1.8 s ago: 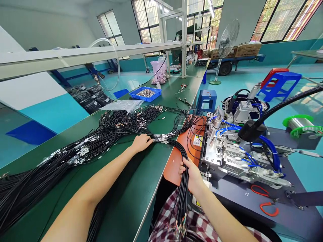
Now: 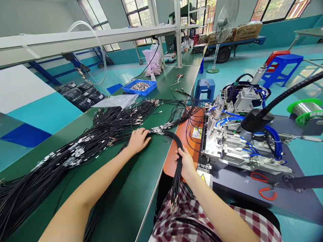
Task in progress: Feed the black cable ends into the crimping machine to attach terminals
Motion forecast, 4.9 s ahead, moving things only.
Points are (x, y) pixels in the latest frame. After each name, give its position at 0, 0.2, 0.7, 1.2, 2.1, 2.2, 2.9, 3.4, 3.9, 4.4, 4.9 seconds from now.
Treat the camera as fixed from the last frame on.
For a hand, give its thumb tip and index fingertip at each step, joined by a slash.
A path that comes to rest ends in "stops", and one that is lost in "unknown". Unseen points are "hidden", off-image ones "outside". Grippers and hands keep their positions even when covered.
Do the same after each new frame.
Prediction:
left hand: (151, 137)/(151, 134) (174, 163)/(180, 156) (184, 177)/(189, 177) (191, 191)/(191, 188) (212, 183)/(216, 186) (212, 183)/(215, 187) (212, 175)/(219, 172) (213, 172)/(213, 172) (212, 166)/(209, 171) stops
right hand: (177, 147)/(180, 147) (180, 151)/(183, 146) (201, 201)/(200, 201) (206, 210)/(201, 212) (217, 189)/(216, 187) (218, 188)/(217, 187) (218, 178)/(216, 181) (212, 177)/(211, 182) (210, 176)/(210, 182) (218, 168)/(216, 172) (215, 170)/(214, 176)

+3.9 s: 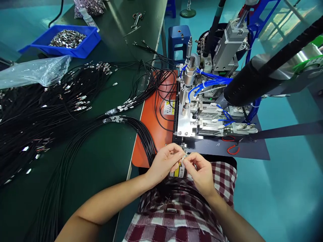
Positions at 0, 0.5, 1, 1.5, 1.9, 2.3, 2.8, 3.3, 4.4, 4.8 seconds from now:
left hand: (185, 151)/(182, 156) (187, 151)/(183, 155) (187, 153)/(184, 155) (186, 154)/(184, 157) (186, 162)/(183, 163) (185, 158)/(180, 161) (184, 154)/(179, 158) stops
right hand: (184, 160)/(185, 165) (192, 150)/(191, 154) (189, 154)/(188, 158) (188, 157)/(188, 162) (186, 158)/(188, 164) (189, 154)/(187, 158) (183, 155)/(184, 159) stops

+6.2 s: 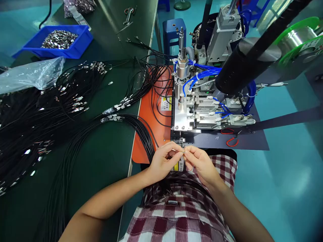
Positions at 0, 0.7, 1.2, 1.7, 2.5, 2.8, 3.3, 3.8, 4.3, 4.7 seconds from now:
single black cable: (151, 130) (152, 123) (151, 121) stops
left hand: (183, 154)/(184, 154) (180, 145)/(182, 145) (175, 145)/(182, 142) (174, 143)/(182, 141) (174, 143)/(181, 141) (174, 143)/(180, 142) (175, 144)/(179, 142) stops
right hand: (184, 150)/(185, 158) (189, 141)/(190, 146) (186, 139)/(187, 143) (186, 138)/(187, 143) (186, 139)/(187, 142) (186, 139)/(187, 142) (186, 139)/(187, 142) (187, 139)/(187, 142) (184, 138)/(184, 140) (187, 138)/(186, 141)

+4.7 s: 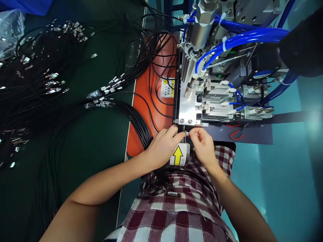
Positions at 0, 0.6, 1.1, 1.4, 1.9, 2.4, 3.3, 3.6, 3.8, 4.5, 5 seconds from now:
left hand: (177, 140)/(182, 135) (177, 139)/(183, 135) (178, 139)/(184, 135) (178, 137)/(180, 136) (176, 141)/(182, 135) (178, 142)/(184, 134) (168, 152)/(161, 153) (165, 143)/(169, 141) (163, 142)/(174, 134) (178, 142)/(187, 136) (173, 142)/(181, 134)
right hand: (192, 132)/(190, 135) (191, 138)/(190, 140) (193, 133)/(192, 135) (189, 132)/(190, 136) stops

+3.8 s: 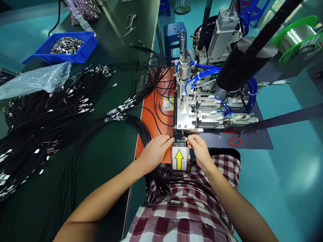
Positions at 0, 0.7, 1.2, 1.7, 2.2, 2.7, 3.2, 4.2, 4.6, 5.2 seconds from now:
left hand: (166, 146)/(175, 139) (179, 146)/(186, 141) (174, 146)/(180, 139) (162, 147)/(169, 137) (163, 148)/(169, 138) (160, 134)/(167, 127) (159, 171)/(157, 173) (190, 153)/(198, 150) (184, 149)/(193, 141) (186, 145)/(182, 150)
right hand: (188, 135)/(188, 140) (188, 135)/(189, 141) (189, 135)/(189, 141) (189, 135)/(189, 141) (206, 148)/(201, 153) (207, 152)/(203, 155) (170, 192)/(165, 185) (201, 150)/(199, 147) (193, 147)/(192, 152) (183, 153)/(185, 157)

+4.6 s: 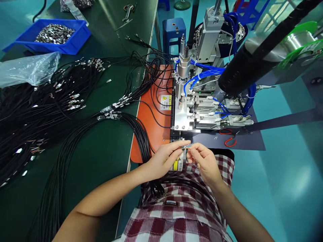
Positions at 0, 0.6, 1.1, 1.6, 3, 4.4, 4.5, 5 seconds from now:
left hand: (182, 150)/(191, 143) (183, 147)/(179, 151) stops
right hand: (190, 148)/(189, 153) (180, 155)/(182, 159) (188, 149)/(187, 151) (186, 150)/(186, 155) (182, 151)/(183, 152) (182, 150)/(183, 152) (183, 150)/(183, 153) (183, 149)/(184, 155)

